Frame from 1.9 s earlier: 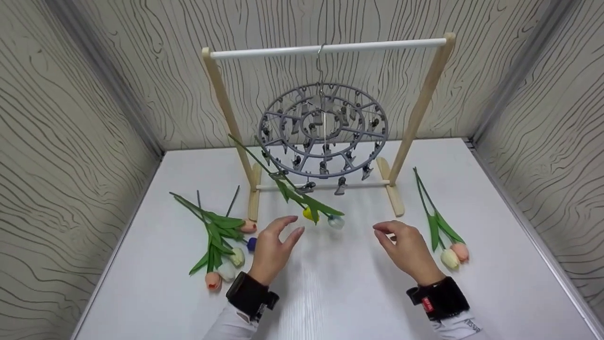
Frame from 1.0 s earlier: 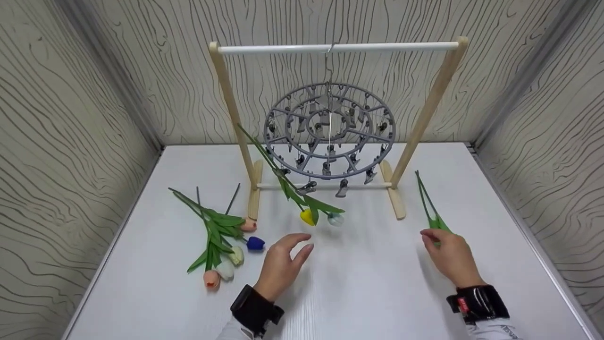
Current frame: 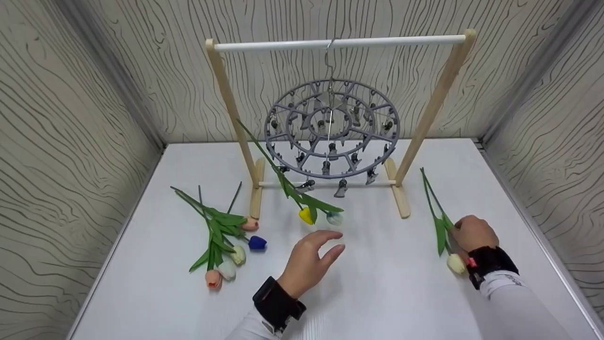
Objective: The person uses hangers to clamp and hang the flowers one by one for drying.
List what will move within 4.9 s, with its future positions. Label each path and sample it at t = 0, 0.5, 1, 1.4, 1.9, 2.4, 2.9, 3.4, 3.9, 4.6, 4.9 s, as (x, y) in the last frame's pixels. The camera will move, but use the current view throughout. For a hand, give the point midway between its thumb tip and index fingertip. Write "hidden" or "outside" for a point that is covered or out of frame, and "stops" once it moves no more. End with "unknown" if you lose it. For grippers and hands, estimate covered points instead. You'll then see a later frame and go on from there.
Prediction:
peach artificial tulip: (446, 219) (459, 220) (469, 206) (455, 203) (422, 219) (394, 231) (352, 240) (350, 241) (346, 240) (339, 234) (331, 226)
left hand: (351, 248) (367, 252) (363, 245) (344, 232) (328, 229) (325, 232) (336, 239) (351, 239) (359, 244) (357, 246) (348, 240)
right hand: (461, 236) (478, 239) (482, 231) (467, 230) (435, 244) (407, 255) (369, 261) (367, 261) (364, 261) (353, 257) (361, 238)

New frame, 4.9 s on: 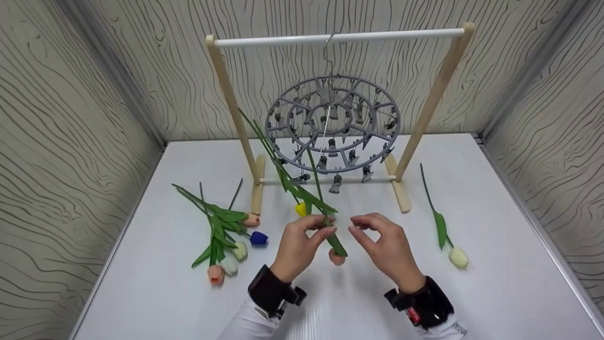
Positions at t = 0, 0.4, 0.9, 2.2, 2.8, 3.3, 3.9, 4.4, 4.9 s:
peach artificial tulip: (327, 220) (323, 217) (320, 215) (318, 210) (320, 207) stops
left hand: (343, 234) (338, 229) (335, 229) (332, 221) (335, 218) stops
right hand: (356, 233) (353, 198) (341, 191) (351, 198) (354, 195) (352, 195) (350, 196) (350, 196) (345, 198)

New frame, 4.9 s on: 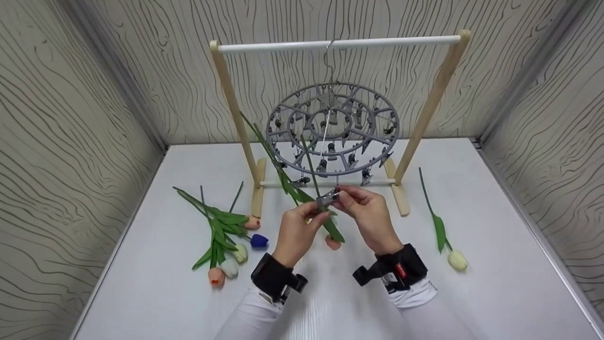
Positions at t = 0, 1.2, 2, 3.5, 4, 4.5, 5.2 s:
peach artificial tulip: (322, 207) (303, 197) (295, 189) (302, 192) stops
cream artificial tulip: (436, 219) (436, 219) (436, 219) (436, 219) (435, 219) (429, 220) (418, 215)
left hand: (336, 219) (324, 212) (308, 209) (309, 248) (307, 252) (306, 253) (319, 243)
right hand: (345, 200) (348, 207) (364, 217) (455, 240) (451, 248) (447, 251) (426, 253)

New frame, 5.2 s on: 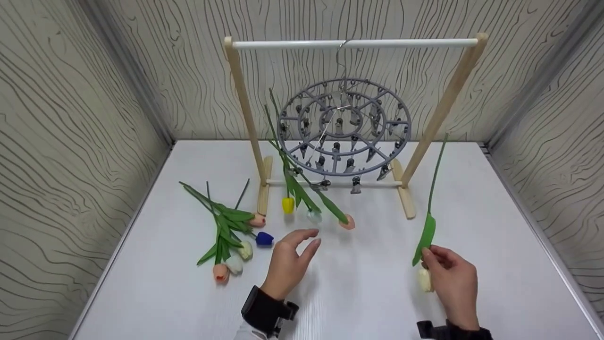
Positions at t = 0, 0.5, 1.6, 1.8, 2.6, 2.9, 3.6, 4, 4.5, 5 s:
cream artificial tulip: (429, 219) (385, 239) (341, 241) (342, 241) (344, 243) (343, 241) (339, 235) (337, 224) (335, 209) (336, 208)
left hand: (326, 243) (348, 248) (354, 256) (353, 255) (356, 256) (354, 255) (352, 249) (348, 238) (346, 222) (347, 220)
right hand: (433, 257) (388, 274) (385, 250) (396, 225) (384, 180) (378, 185) (371, 189) (370, 192) (369, 195) (362, 198)

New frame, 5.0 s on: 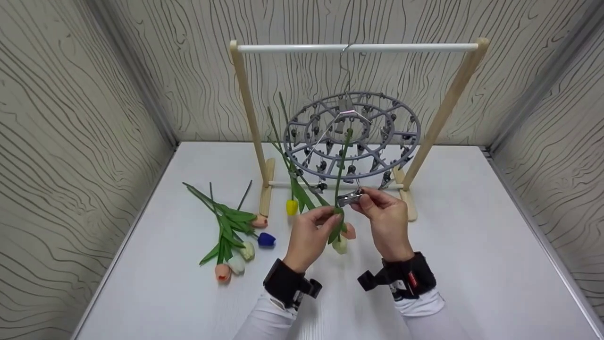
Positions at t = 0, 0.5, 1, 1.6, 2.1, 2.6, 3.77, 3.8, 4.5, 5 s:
cream artificial tulip: (338, 209) (340, 207) (338, 207) (339, 206) (333, 205) (328, 201) (342, 191) stops
left hand: (348, 222) (352, 221) (351, 223) (352, 222) (346, 220) (338, 216) (272, 232) (268, 233) (216, 209) (225, 218)
right hand: (364, 199) (363, 199) (361, 200) (360, 200) (356, 202) (364, 206) (390, 244) (392, 245) (387, 264) (386, 267)

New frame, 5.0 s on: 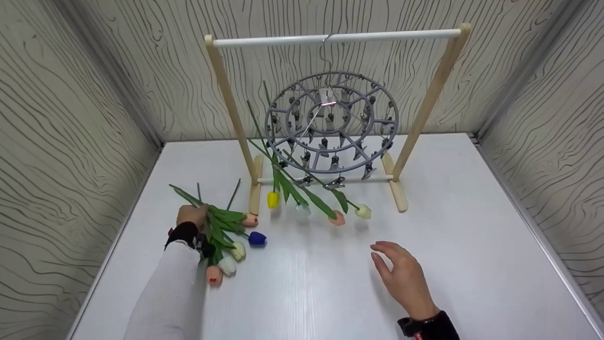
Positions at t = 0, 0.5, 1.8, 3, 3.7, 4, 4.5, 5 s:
dark blue artificial tulip: (217, 218) (218, 216) (241, 198) (325, 238) (342, 236) (346, 241) stops
left hand: (215, 219) (214, 222) (242, 195) (335, 239) (349, 252) (351, 258) stops
right hand: (379, 259) (384, 261) (379, 258) (337, 276) (346, 267) (344, 270) (374, 242) (410, 164)

